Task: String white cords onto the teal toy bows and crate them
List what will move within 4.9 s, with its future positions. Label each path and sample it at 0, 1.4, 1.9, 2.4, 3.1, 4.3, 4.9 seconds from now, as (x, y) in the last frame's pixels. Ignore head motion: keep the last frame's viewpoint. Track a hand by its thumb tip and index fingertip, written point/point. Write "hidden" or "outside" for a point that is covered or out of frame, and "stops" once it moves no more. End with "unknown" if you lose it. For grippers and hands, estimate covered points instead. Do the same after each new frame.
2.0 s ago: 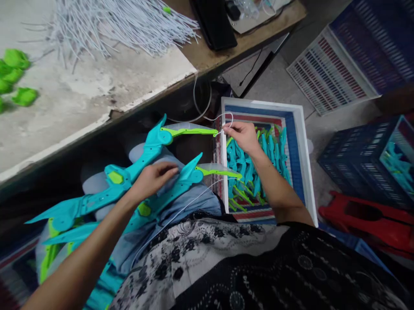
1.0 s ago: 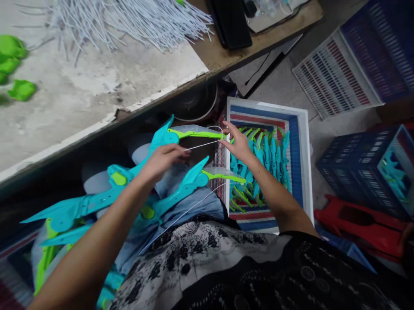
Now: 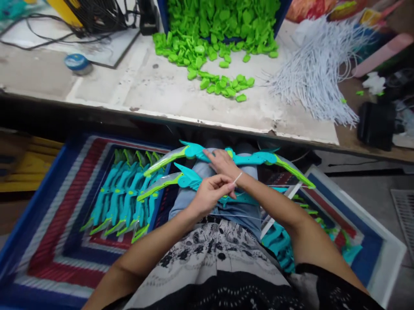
teal toy bow with green tips: (230, 157) (238, 158) (210, 161) (211, 166) (213, 167) (218, 165) (213, 176)
white cord: (265, 184) (222, 167) (217, 182) (206, 169) (230, 182) (238, 193) (215, 200)
white cord: (230, 217) (230, 217) (230, 217) (230, 217) (230, 217) hidden (214, 214)
left hand: (236, 184)/(234, 186) (162, 131)/(159, 129) (158, 147)/(159, 145) (152, 150)/(161, 148) (131, 143)/(138, 143) (150, 151)/(154, 151) (167, 226)/(166, 223)
right hand: (211, 161)/(205, 150) (222, 156)/(216, 149) (152, 143)/(153, 144) (151, 82)/(155, 92) (140, 145)/(137, 145) (152, 149)/(153, 153) (148, 182)/(146, 183)

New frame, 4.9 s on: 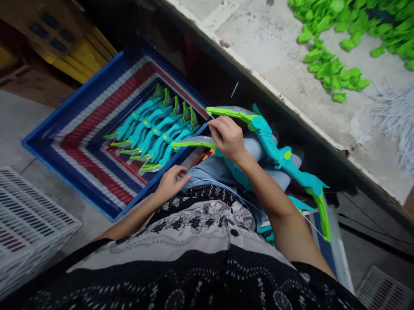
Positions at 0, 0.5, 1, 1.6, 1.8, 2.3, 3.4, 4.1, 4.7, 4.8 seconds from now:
teal toy bow with green tips: (245, 183) (251, 182) (251, 188) (253, 199) (253, 199) (251, 201) (240, 194) (243, 189) (247, 196) (247, 196)
white cord: (223, 189) (218, 191) (232, 203) (226, 189) (226, 189) (228, 191) (229, 190) (244, 198) (235, 193) (235, 193)
left hand: (192, 175)/(190, 172) (200, 171)/(194, 178) (211, 164)/(210, 165) (204, 118)/(203, 122) (203, 117)/(203, 121) (205, 119)/(203, 113) (195, 93)/(189, 92) (205, 100)/(200, 104) (209, 110)/(205, 114) (207, 111)/(207, 115)
right hand: (212, 127)/(205, 127) (198, 144)/(193, 134) (210, 148)/(209, 135) (217, 145)/(218, 132) (216, 144)/(218, 132) (211, 136)/(212, 120) (198, 111)/(196, 113) (206, 104)/(195, 90) (211, 107)/(208, 113) (210, 110)/(207, 116)

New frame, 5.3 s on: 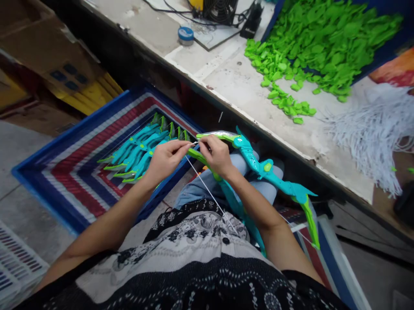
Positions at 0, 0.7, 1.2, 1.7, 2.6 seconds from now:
teal toy bow with green tips: (267, 169) (263, 178) (261, 178) (140, 158) (151, 149)
teal toy bow with green tips: (237, 207) (250, 206) (252, 185) (134, 168) (151, 159)
white cord: (265, 198) (258, 146) (271, 157) (128, 141) (142, 146)
white cord: (212, 196) (258, 180) (266, 160) (130, 146) (140, 154)
left hand: (188, 147)/(191, 146) (241, 194)/(250, 187) (250, 169)/(251, 167) (131, 171)/(127, 160) (151, 159)/(146, 158)
right hand: (205, 143)/(202, 145) (264, 177)/(258, 172) (277, 158)/(275, 159) (293, 136)/(291, 132) (218, 113)/(217, 96)

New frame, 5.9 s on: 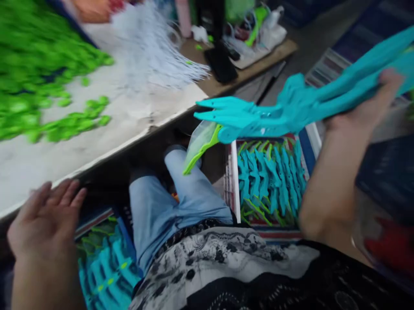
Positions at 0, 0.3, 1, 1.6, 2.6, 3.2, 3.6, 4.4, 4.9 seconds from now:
teal toy bow with green tips: (294, 95) (155, 178) (147, 180) (151, 176) (147, 174) (152, 170) (149, 170) (149, 172) (148, 174)
teal toy bow with green tips: (299, 114) (162, 187) (162, 206) stops
small green plastic cap: hidden hidden hidden (111, 130) (144, 170) (153, 171) (149, 169) hidden hidden
small green plastic cap: hidden hidden hidden (98, 120) (98, 120) (98, 120) (98, 120) (128, 122) (149, 176)
right hand: (352, 87)/(334, 76) (179, 155)/(181, 149) (151, 187)/(162, 189) (108, 130)/(113, 134) (144, 174)/(142, 173) (151, 175)/(144, 161) (105, 133)/(106, 132) (129, 125)/(125, 122) (153, 181)/(147, 179)

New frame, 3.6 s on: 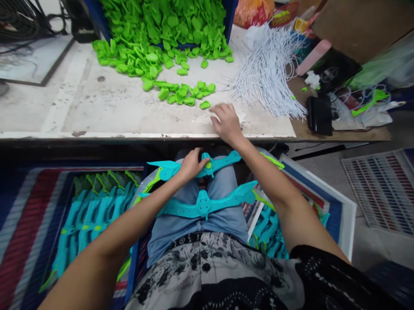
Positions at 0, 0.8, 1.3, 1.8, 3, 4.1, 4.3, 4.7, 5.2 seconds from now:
small green plastic cap: (204, 105) (225, 120) (212, 173) (210, 173) hidden hidden hidden hidden hidden
small green plastic cap: hidden hidden hidden hidden (192, 97) (218, 114) (213, 188) (207, 204) (207, 204)
left hand: (210, 161)/(205, 153) (211, 170)/(209, 169) (212, 167)/(210, 168) (211, 172)/(206, 168) (210, 206)/(205, 189) (210, 202)/(208, 189) (210, 193)/(209, 186) (210, 194)/(211, 193) (212, 198)/(210, 192)
right hand: (209, 121)/(206, 119) (224, 123)/(220, 118) (214, 180)/(208, 174) (209, 176)/(211, 163) (191, 101)/(191, 98) (214, 124)/(212, 113) (212, 189)/(208, 176) (206, 212)/(203, 204) (204, 206)/(207, 189)

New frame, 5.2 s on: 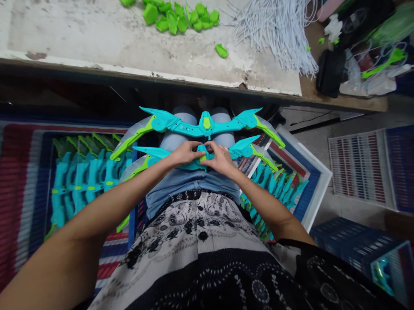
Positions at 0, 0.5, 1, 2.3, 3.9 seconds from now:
small green plastic cap: (221, 51) (221, 51) (226, 66) (204, 166) hidden
left hand: (208, 152)/(206, 149) (199, 169)/(205, 151) (208, 161)/(202, 161) (208, 162)/(202, 160) (195, 134)/(190, 116)
right hand: (200, 161)/(203, 146) (222, 63)/(220, 60) (228, 55)/(224, 57) (205, 169)/(206, 156) (273, 74)/(281, 71)

